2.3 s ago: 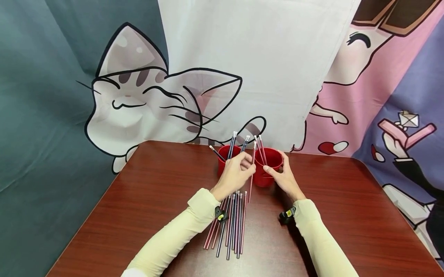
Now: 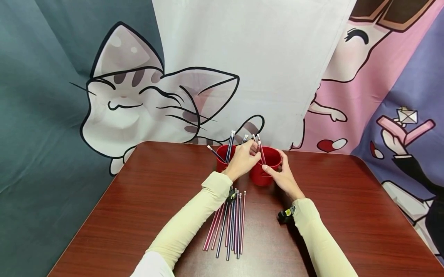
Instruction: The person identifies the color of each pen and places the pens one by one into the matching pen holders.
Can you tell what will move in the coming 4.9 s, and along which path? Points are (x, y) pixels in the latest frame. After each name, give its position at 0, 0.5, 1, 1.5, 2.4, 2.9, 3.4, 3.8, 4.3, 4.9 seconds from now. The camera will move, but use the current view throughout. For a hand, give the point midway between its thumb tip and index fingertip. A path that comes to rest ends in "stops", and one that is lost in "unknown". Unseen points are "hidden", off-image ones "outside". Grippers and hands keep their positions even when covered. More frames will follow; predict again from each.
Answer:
red striped pencil: (243, 222) (243, 222) (243, 222) (243, 222) (241, 222) (242, 208) (249, 180) (251, 153) (257, 136) (259, 146)
left hand: (259, 151) (253, 156) (250, 188) (244, 207) (243, 211) (246, 195) (249, 171) (252, 143) (258, 128) (260, 142)

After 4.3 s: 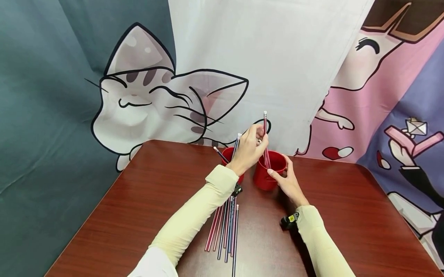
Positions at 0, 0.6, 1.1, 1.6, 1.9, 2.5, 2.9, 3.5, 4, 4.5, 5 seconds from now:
red striped pencil: (265, 139) (266, 149) (266, 158) (264, 156) (264, 156) hidden hidden hidden hidden hidden hidden
left hand: (265, 132) (267, 145) (265, 158) (262, 158) (252, 162) (230, 167) (223, 163) (229, 158) stops
right hand: (276, 163) (276, 163) (276, 163) (276, 163) (276, 164) (276, 164) (276, 164) (276, 164) (277, 164) (278, 168) (255, 203)

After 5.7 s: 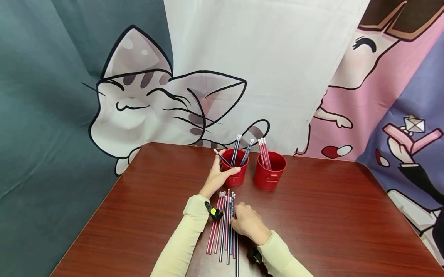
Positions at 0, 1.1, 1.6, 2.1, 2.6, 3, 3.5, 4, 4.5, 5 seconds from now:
blue striped pencil: (237, 242) (249, 217) (248, 177) (247, 149) (245, 143) (241, 157) (243, 159) (245, 156) stops
right hand: (235, 219) (245, 195) (250, 159) (250, 132) (247, 128) (242, 149) (243, 155) (248, 160) (276, 163) (282, 164)

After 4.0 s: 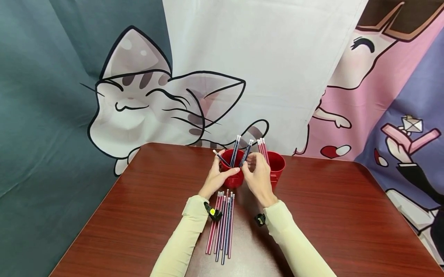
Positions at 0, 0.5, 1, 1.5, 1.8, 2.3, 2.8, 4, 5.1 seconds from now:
red striped pencil: (232, 225) (232, 225) (232, 225) (232, 225) (232, 225) (232, 225) (232, 225) (230, 227) (240, 206)
left hand: (230, 159) (230, 160) (230, 160) (230, 160) (230, 160) (223, 161) (232, 202) (234, 212) (242, 194)
right hand: (247, 160) (275, 163) stops

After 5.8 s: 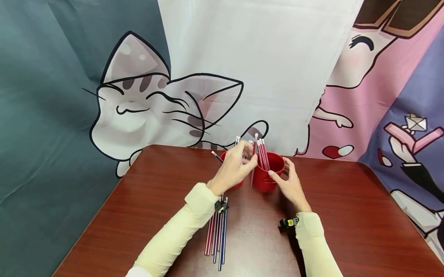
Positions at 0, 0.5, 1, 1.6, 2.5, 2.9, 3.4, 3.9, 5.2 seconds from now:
red striped pencil: (253, 162) (261, 136) (266, 149) (263, 158) (259, 156) (259, 156) (259, 156) (259, 156) hidden
left hand: (254, 155) (262, 129) (266, 144) (263, 160) (259, 161) (253, 164) (241, 176) (225, 172) (230, 160)
right hand: (277, 166) (277, 166) (277, 166) (277, 166) (277, 165) (277, 165) (277, 165) (276, 165) (248, 176)

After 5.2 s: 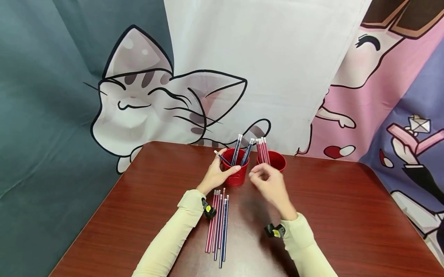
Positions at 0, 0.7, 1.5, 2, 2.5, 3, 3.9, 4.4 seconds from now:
blue striped pencil: (224, 232) (225, 230) (237, 224) (244, 185) (246, 142) (241, 152) (242, 159) (245, 156)
right hand: (251, 175) (227, 211) (234, 207) (247, 168) (251, 128) (244, 141) (241, 155) (235, 184)

